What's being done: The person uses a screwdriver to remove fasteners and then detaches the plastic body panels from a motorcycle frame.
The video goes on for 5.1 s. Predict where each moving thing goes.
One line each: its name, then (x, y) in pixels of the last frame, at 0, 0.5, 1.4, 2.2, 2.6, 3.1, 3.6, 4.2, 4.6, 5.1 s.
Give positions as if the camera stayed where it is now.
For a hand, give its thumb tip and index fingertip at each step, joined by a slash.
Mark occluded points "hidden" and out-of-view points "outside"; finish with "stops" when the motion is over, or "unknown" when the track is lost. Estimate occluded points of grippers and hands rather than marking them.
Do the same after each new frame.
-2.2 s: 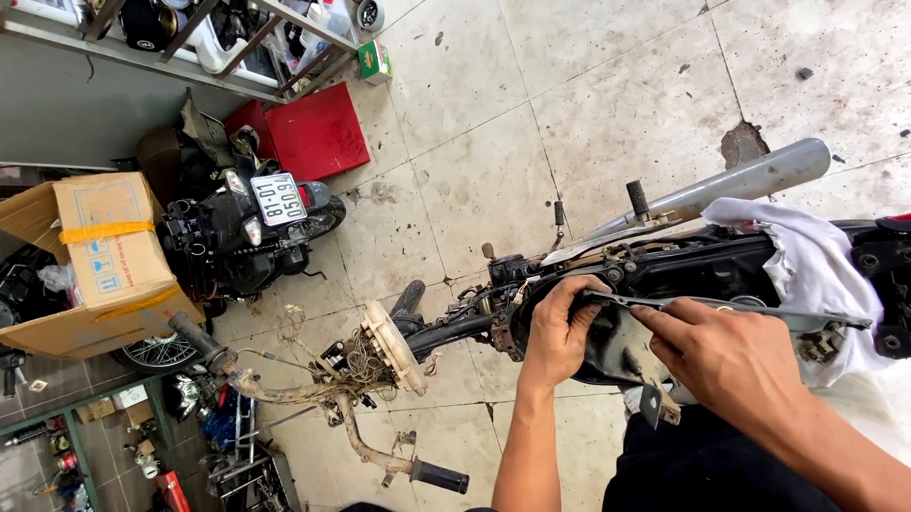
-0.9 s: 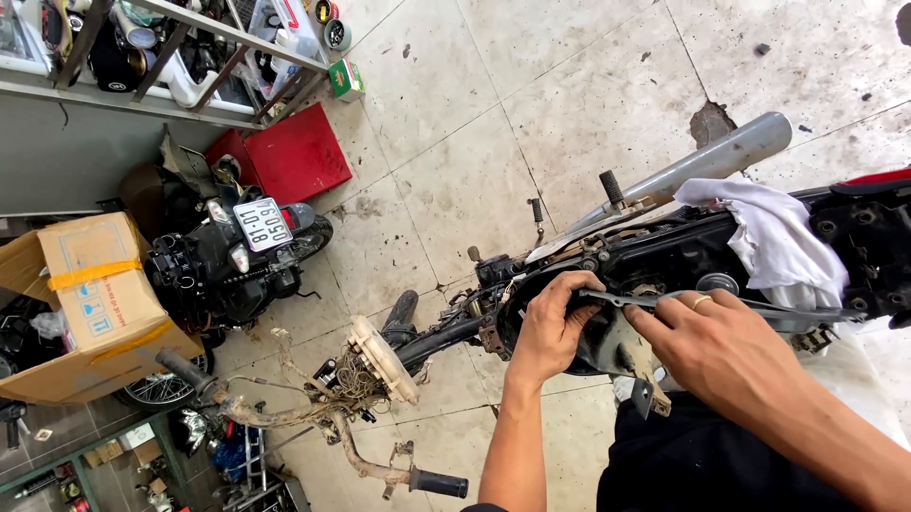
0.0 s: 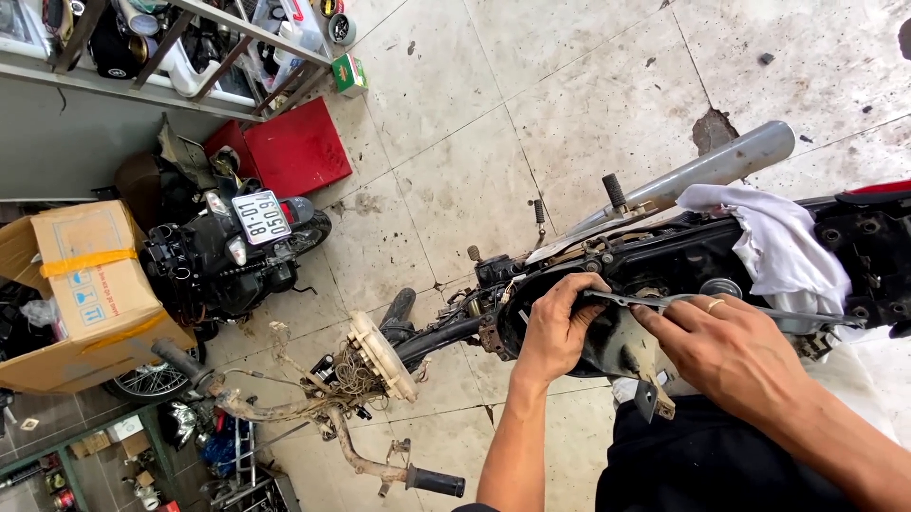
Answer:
grey-black plastic body panel: (643, 334) (630, 314) (667, 356) (706, 341) (765, 356) (738, 336) (696, 345) (685, 343) (683, 345) (692, 337)
red and yellow screwdriver: hidden (723, 297) (748, 393) (895, 341) outside (833, 188) (681, 227) (690, 247) (701, 246) (726, 244)
left hand: (603, 300)/(605, 288) (586, 280)/(590, 259) (604, 327)/(614, 312) (692, 311)/(686, 275) (734, 307)/(689, 269) (680, 290)/(630, 273) (648, 294)/(610, 276) (641, 290)/(611, 281) (638, 291)/(613, 287) (644, 283)/(615, 272)
right hand: (668, 333)/(637, 310) (765, 325)/(737, 291) (722, 411)/(718, 407) outside/(910, 323) outside outside/(822, 191) (759, 177)/(670, 211) (764, 241)/(676, 233) (789, 242)/(689, 230) (822, 242)/(713, 230)

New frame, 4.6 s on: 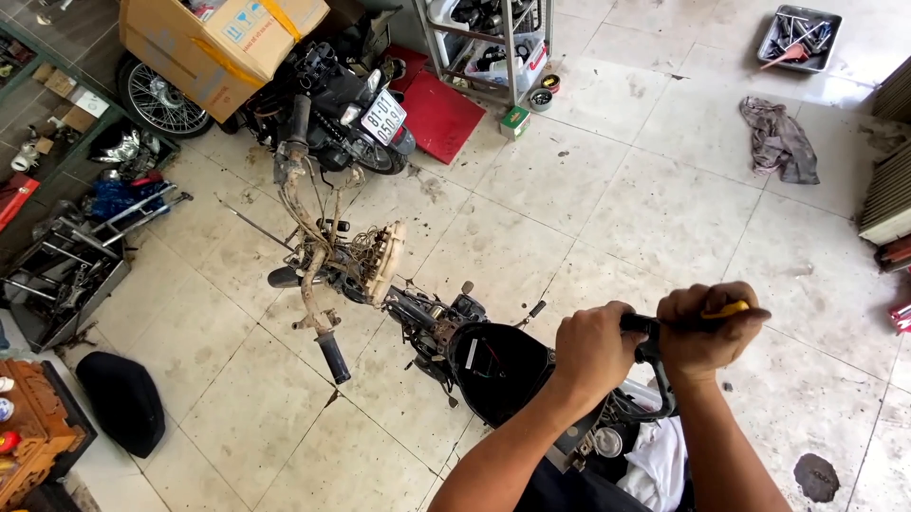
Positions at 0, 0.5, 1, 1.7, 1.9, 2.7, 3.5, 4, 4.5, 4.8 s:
grey-black plastic body panel: (633, 378) (639, 380) (639, 376) (645, 370) (641, 367) (624, 362) (625, 362) (633, 368) stops
red and yellow screwdriver: (719, 311) (728, 319) (729, 313) (728, 318) (720, 323) (706, 338) (648, 382) (670, 395) (670, 392) (673, 386)
left hand: (644, 332)/(631, 323) (648, 334)/(636, 320) (647, 331)/(635, 316) (652, 324)/(639, 309) (646, 321)/(633, 308) (627, 312)/(612, 298) (633, 318)/(618, 301) (654, 329)/(632, 309) (654, 329)/(633, 312) (647, 325)/(631, 310)
right hand: (764, 319)/(710, 312) (774, 327)/(719, 321) (788, 320)/(731, 315) (779, 323)/(726, 318) (768, 329)/(716, 324) (754, 356)/(709, 335) (639, 379)/(643, 388) (669, 391)/(672, 404) (659, 382)/(668, 399) (690, 429)/(670, 397)

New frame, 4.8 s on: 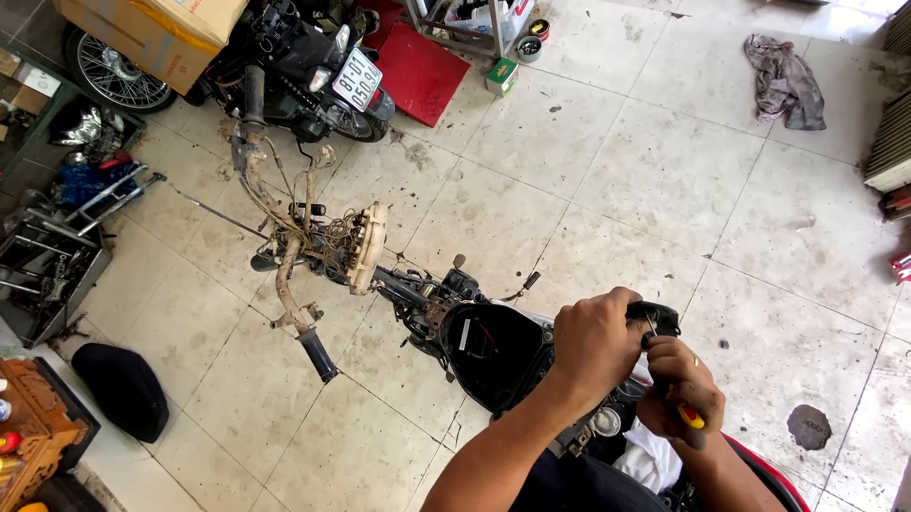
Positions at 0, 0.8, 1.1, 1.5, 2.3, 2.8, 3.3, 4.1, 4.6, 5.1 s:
grey-black plastic body panel: (633, 364) (628, 362) (635, 366) (659, 383) (666, 388) (656, 386) (647, 379) (642, 390) (665, 417) (693, 428)
red and yellow screwdriver: (678, 393) (674, 393) (692, 376) (710, 331) (713, 317) (692, 314) (675, 307) (683, 342) (728, 389) (685, 480)
left hand: (648, 320)/(630, 302) (644, 316)/(625, 302) (652, 322)/(634, 305) (678, 334)/(661, 312) (690, 346)/(683, 300) (670, 351)/(665, 299) (653, 342)/(647, 291) (631, 347)/(640, 307) (650, 375)/(673, 338) (710, 399)/(687, 362)
right hand: (697, 444)/(673, 401) (694, 434)/(668, 393) (715, 408)/(688, 375) (680, 335)/(693, 290) (683, 310)/(687, 293) (667, 302)/(670, 293) (648, 293)/(653, 285) (650, 350)/(661, 316) (699, 397)/(711, 370) (676, 483)/(681, 467)

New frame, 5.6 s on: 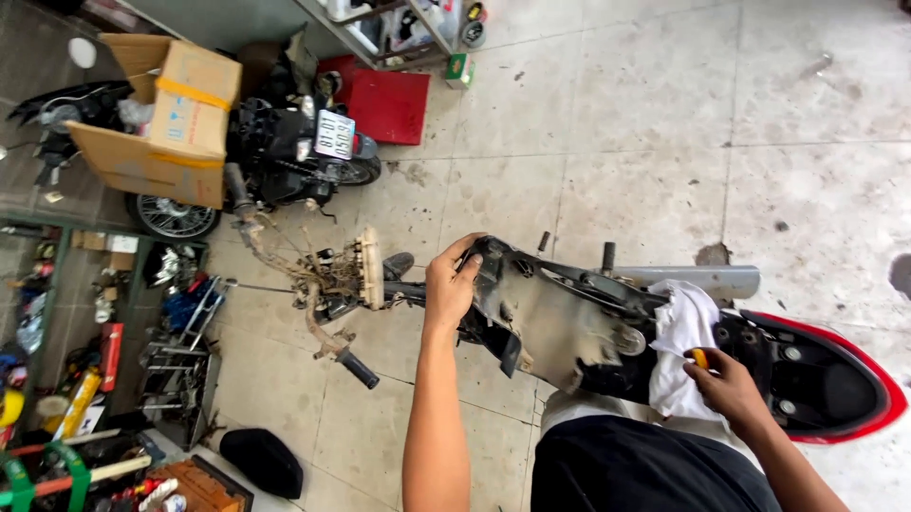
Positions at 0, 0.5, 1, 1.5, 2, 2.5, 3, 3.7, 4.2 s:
grey-black plastic body panel: (552, 316) (601, 307) (640, 321) (638, 322) (618, 318) (613, 315) (608, 315) (615, 309) (623, 319)
red and yellow screwdriver: (699, 358) (752, 318) (799, 271) (708, 272) (764, 244) (640, 258) (644, 252) (712, 263) (675, 255)
left hand: (476, 256)/(485, 236) (453, 287)/(446, 277) (487, 307)/(489, 280) (628, 265)/(632, 239) (589, 258)/(598, 227) (587, 253)/(596, 224) (585, 254)/(597, 224) (593, 250)/(598, 228) (618, 258)/(610, 236)
right hand: (686, 364)/(686, 359) (789, 286)/(722, 305) (763, 256)/(753, 243) (661, 276)/(675, 241) (821, 216)/(767, 259) (642, 248)/(644, 271) (642, 238)/(650, 265) (761, 250)/(715, 276) (648, 258)/(645, 223)

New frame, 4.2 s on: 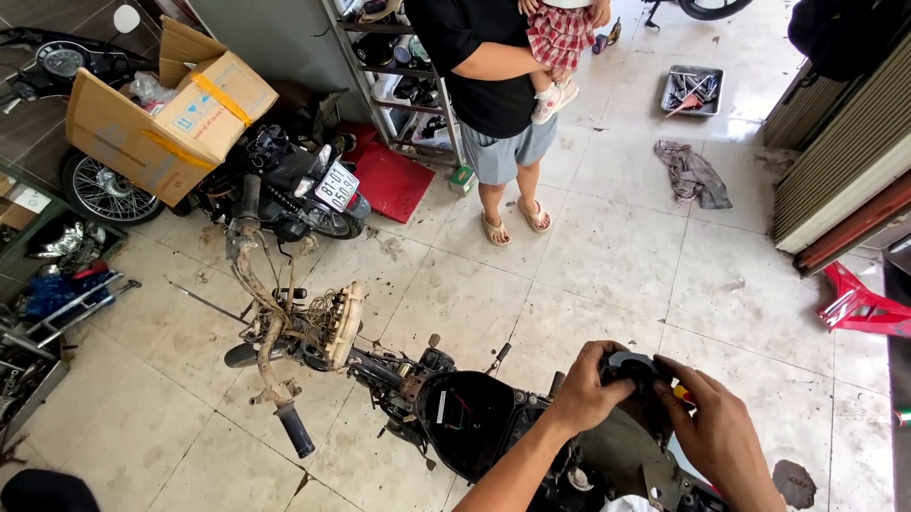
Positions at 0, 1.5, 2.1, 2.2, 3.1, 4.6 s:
grey-black plastic body panel: (626, 438) (639, 443) (633, 438) (630, 438) (595, 415) (598, 419)
red and yellow screwdriver: (682, 393) (717, 406) (717, 395) (713, 392) (624, 425) (601, 375)
left hand: (636, 381)/(626, 360) (659, 382)/(655, 359) (652, 375)/(651, 353) (647, 372)/(649, 353) (580, 336)/(573, 345) (587, 331)/(575, 322)
right hand: (660, 388)/(658, 359) (737, 402)/(707, 415) (734, 387)/(710, 405) (727, 381)/(706, 400) (629, 443)/(633, 436) (601, 386)/(593, 363)

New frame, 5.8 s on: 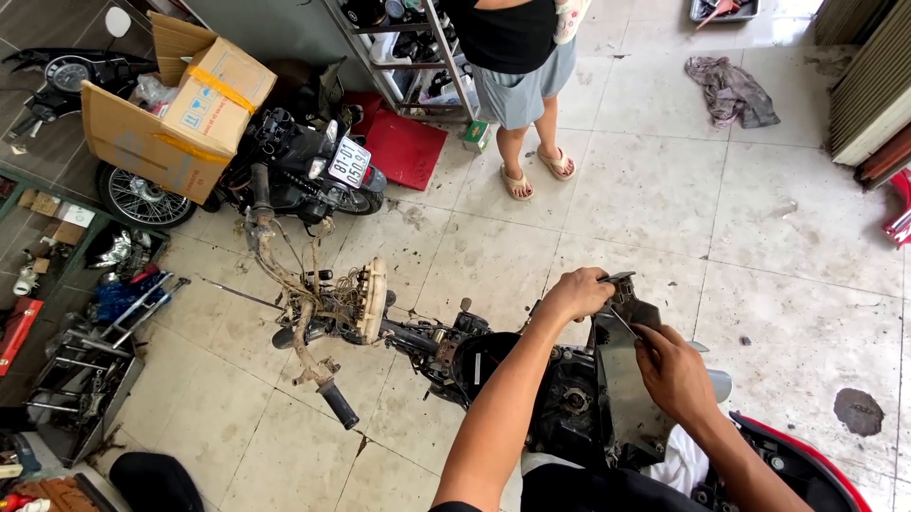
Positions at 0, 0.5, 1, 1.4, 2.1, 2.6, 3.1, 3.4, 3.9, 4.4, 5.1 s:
grey-black plastic body panel: (629, 370) (662, 383) (700, 398) (698, 420) (689, 417) (686, 425) (689, 430) (686, 430) (684, 414) (685, 393) (690, 415)
red and yellow screwdriver: (638, 337) hidden hidden hidden hidden hidden hidden hidden hidden (712, 355) (739, 367)
left hand: (609, 285)/(605, 291) (616, 301)/(612, 302) (665, 328)/(666, 340) (684, 339)/(676, 324) (692, 343)/(677, 328) (687, 350)/(677, 334) (690, 354)/(680, 338) (688, 354)/(678, 336) (685, 349)/(680, 334) (684, 358)/(681, 338) (686, 384)/(676, 350)
right hand: (640, 342)/(634, 326) (581, 126)/(593, 114) outside (749, 332)/(738, 330) (761, 367)/(720, 337) (757, 378)/(714, 345) (757, 384)/(720, 347) (767, 388)/(717, 347) (729, 367)/(727, 342) (689, 372)/(690, 332) (714, 390)/(708, 339)

